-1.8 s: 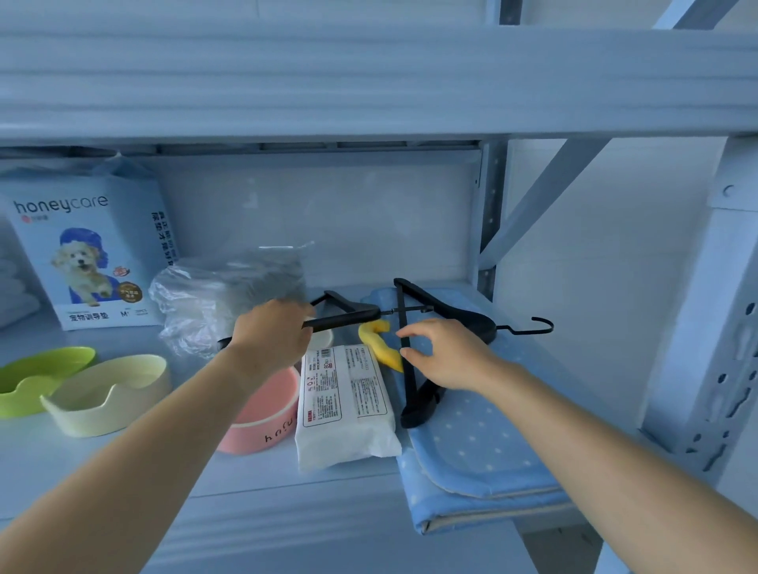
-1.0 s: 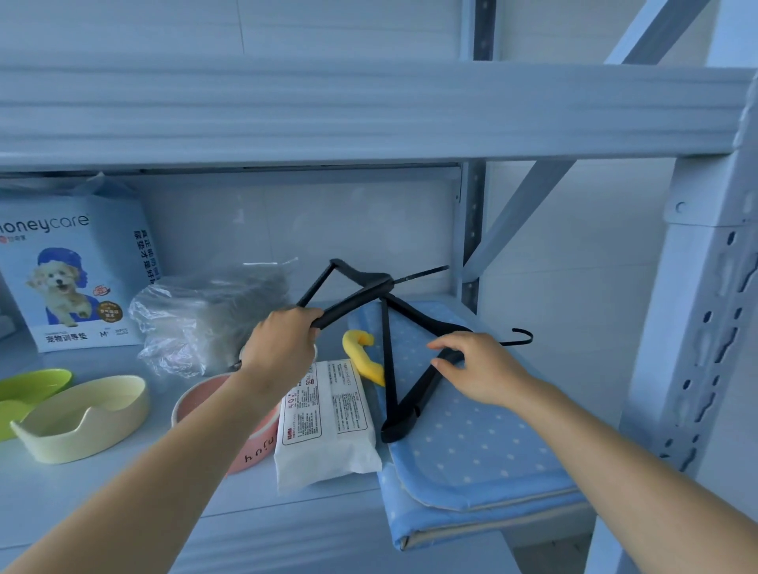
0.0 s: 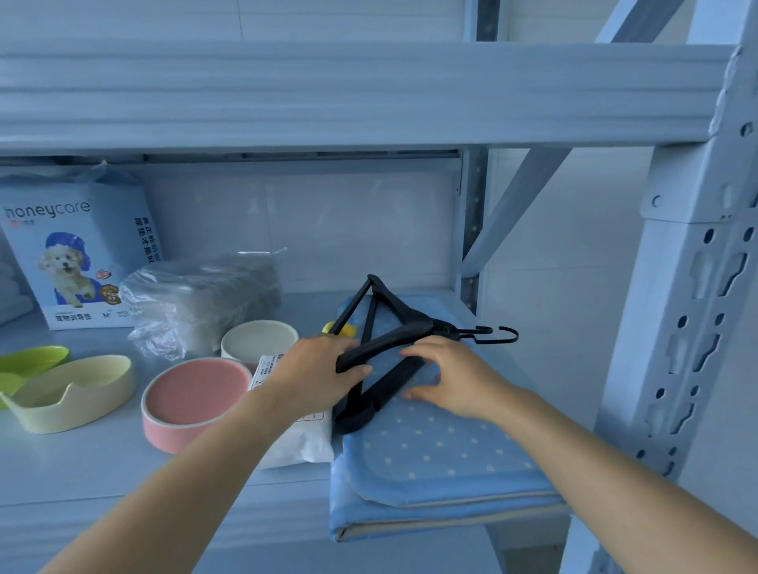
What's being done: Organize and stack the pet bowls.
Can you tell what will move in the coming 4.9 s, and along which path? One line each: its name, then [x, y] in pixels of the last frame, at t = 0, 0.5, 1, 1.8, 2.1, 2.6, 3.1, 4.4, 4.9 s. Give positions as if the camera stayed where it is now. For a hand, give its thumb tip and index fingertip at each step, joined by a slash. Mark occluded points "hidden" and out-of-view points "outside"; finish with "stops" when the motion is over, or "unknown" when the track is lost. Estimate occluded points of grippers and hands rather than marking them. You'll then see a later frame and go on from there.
black clothes hanger: [426, 346] [420, 340] [429, 336] [424, 339] [425, 342] [425, 337] [424, 332] [423, 329] [425, 336]
left hand: [368, 362]/[360, 352] [380, 395]/[368, 376] [391, 385]/[383, 378] [315, 386]/[328, 372] [353, 430]/[362, 380] [350, 407]/[353, 369] [326, 337]/[378, 339] [358, 352]/[372, 336] [280, 367]/[290, 354]
right hand: [399, 392]/[397, 346] [394, 386]/[382, 340] [398, 376]/[390, 341] [349, 359]/[353, 357] [360, 363]/[379, 383] [380, 351]/[381, 363] [409, 381]/[388, 344] [428, 360]/[409, 333] [342, 359]/[334, 342]

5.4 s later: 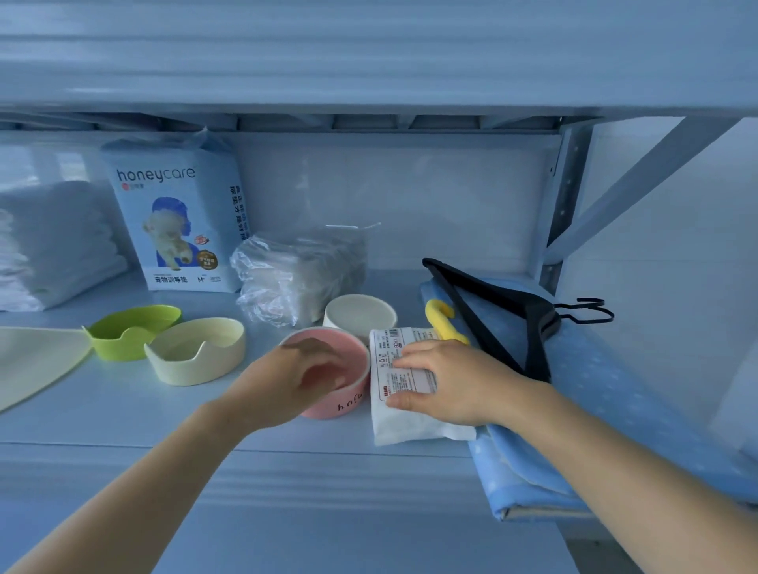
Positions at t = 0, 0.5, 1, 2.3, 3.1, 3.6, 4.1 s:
white wet wipes pack: [415, 386] [399, 382] [371, 375] [391, 382] [408, 405] [409, 396] [397, 394]
pink pet bowl: [329, 373] [329, 373] [329, 373] [329, 373] [329, 373] [329, 373] [283, 377]
left hand: [337, 378]/[351, 368] [314, 393]/[326, 379] [320, 408]/[336, 344] [375, 341]/[372, 300] [374, 372]/[387, 358] [339, 385]/[349, 354] [259, 415]/[273, 379]
right hand: [382, 397]/[383, 355] [376, 428]/[375, 351] [343, 370]/[341, 342] [403, 330]/[400, 296] [386, 378]/[395, 372] [382, 376]/[416, 377] [289, 409]/[289, 351]

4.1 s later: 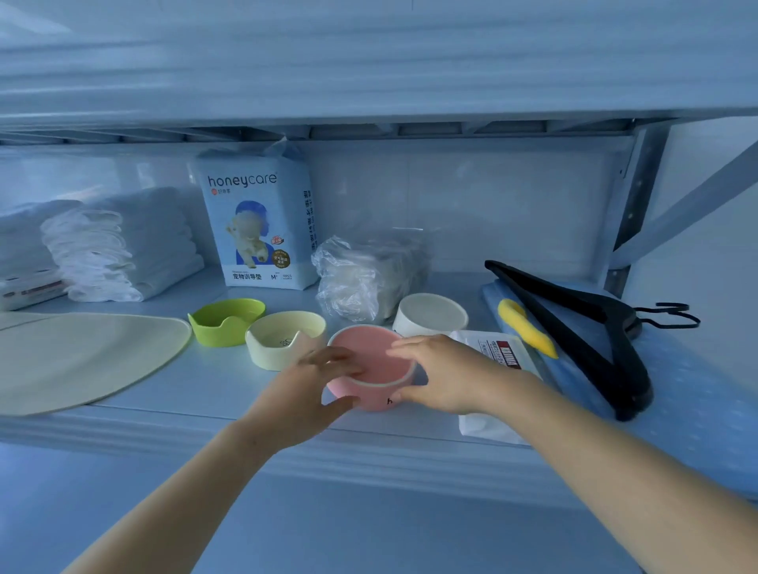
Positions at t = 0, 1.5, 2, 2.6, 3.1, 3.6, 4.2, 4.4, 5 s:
pink pet bowl: [370, 367] [364, 359] [355, 351] [348, 351] [359, 371] stops
left hand: [357, 399]/[367, 367] [352, 331]/[348, 309] [321, 329]/[329, 312] [307, 344]/[319, 318] [324, 364]/[344, 354] [337, 358]/[345, 356] [351, 275]/[352, 256] [353, 271]/[355, 252] [352, 268]/[356, 252]
right hand: [388, 394]/[381, 342] [399, 334]/[393, 308] [384, 343]/[379, 304] [364, 393]/[348, 386] [366, 385]/[350, 380] [380, 346]/[382, 328] [385, 279]/[384, 258] [374, 280]/[374, 257] [377, 270]/[370, 252]

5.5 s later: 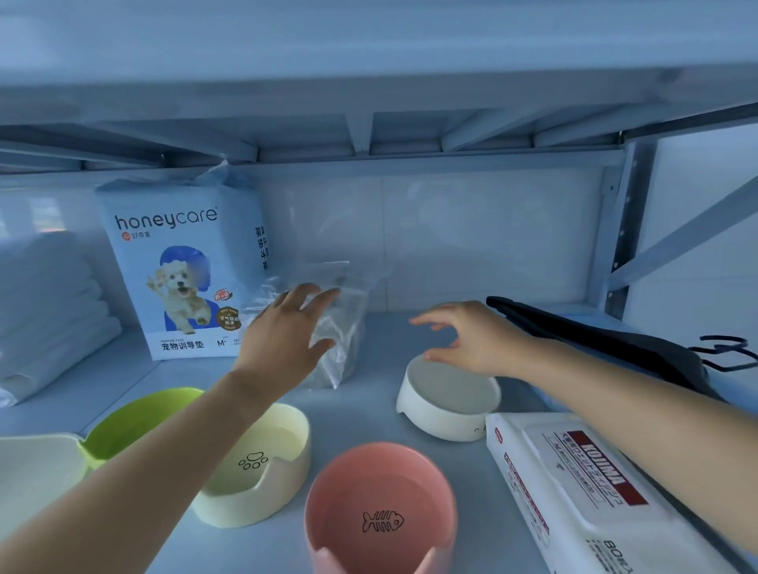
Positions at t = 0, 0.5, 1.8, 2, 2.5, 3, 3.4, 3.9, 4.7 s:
white pet bowl: [449, 399] [446, 396] [439, 363] [435, 367] [432, 378] [421, 390] [409, 397] stops
left hand: [331, 338]/[334, 288] [401, 392]/[415, 359] [431, 353]/[406, 354] [428, 346]/[408, 331] [406, 353]/[407, 347] [402, 396]/[401, 385] [384, 409]/[387, 399] [324, 414]/[325, 399] outside/[114, 551]
right hand: [419, 355]/[407, 319] [438, 403]/[448, 375] [463, 354]/[454, 325] [458, 360]/[450, 323] [450, 417]/[452, 410] [445, 407]/[437, 398] [436, 422]/[428, 410] [364, 426]/[360, 404] outside/[200, 556]

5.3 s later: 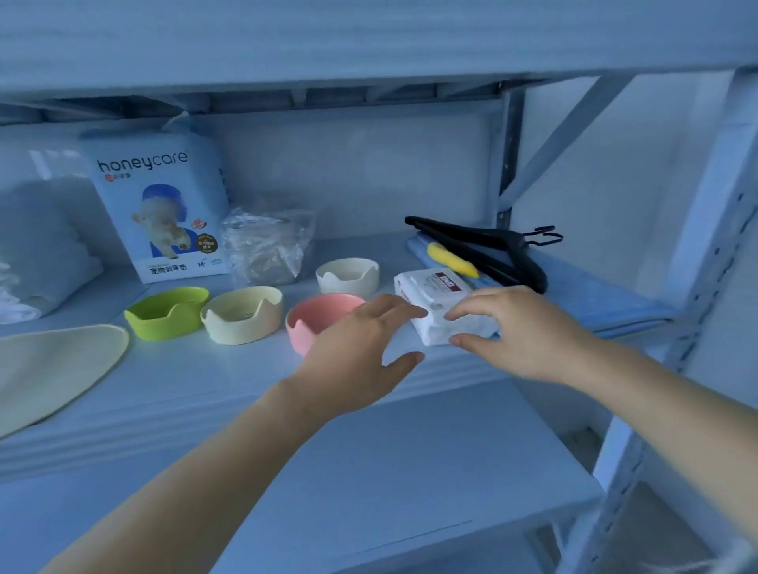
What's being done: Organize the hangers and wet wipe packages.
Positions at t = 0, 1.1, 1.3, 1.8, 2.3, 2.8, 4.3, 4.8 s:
folded blue polka-dot mat: [563, 290] [589, 280] [587, 279] [577, 278] [579, 282] [567, 296] stops
left hand: [424, 349]/[427, 306] [580, 335]/[577, 313] [580, 333]/[579, 312] [569, 329]/[569, 310] [586, 351]/[583, 318] [578, 291]/[555, 255] [486, 262]/[495, 267] [481, 259]/[495, 262]
right hand: [448, 338]/[441, 315] [607, 332]/[591, 306] [607, 328]/[593, 306] [599, 326]/[586, 303] [620, 335]/[601, 310] [597, 292]/[581, 272] [534, 270]/[516, 264] [528, 271]/[516, 267]

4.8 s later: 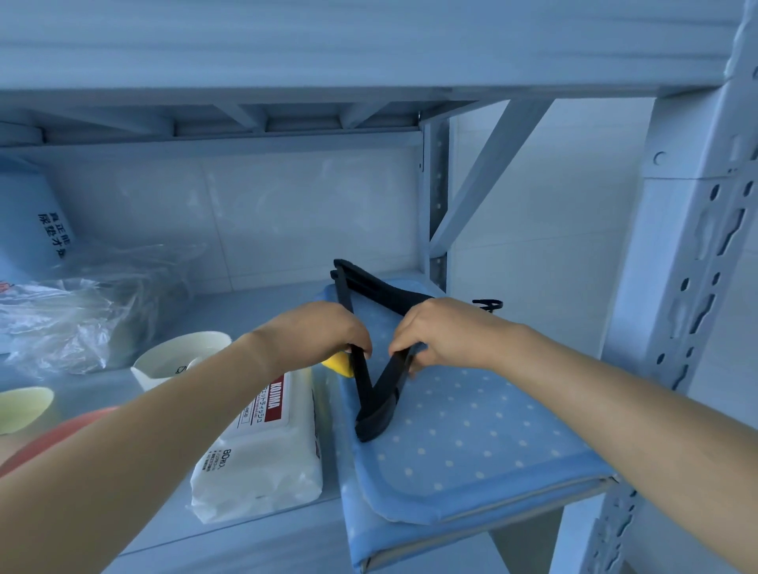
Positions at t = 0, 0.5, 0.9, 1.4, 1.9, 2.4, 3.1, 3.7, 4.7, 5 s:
white wet wipes pack: [261, 447] [261, 447] [261, 447] [261, 447] [261, 447] [256, 447] [253, 410] [234, 393] [249, 324] [254, 317]
white pet bowl: [181, 360] [181, 360] [181, 360] [181, 360] [181, 360] [181, 360] [181, 360] [185, 361] [215, 361] [216, 360]
left hand: [348, 348]/[370, 351] [341, 349]/[381, 351] [340, 360]/[373, 350] [301, 447]/[312, 422] [288, 472]/[296, 427] [161, 413]/[176, 397] [87, 406]/[109, 387] [145, 402]/[166, 381] [167, 377]/[182, 366] [183, 374]/[193, 365]
right hand: [404, 372]/[391, 363] [409, 372]/[385, 356] [432, 359]/[395, 333] [398, 415]/[377, 395] [383, 433]/[365, 388] [214, 435]/[219, 402] [182, 400]/[211, 390] [226, 419]/[225, 388] [258, 347]/[257, 329] [266, 362]/[255, 318]

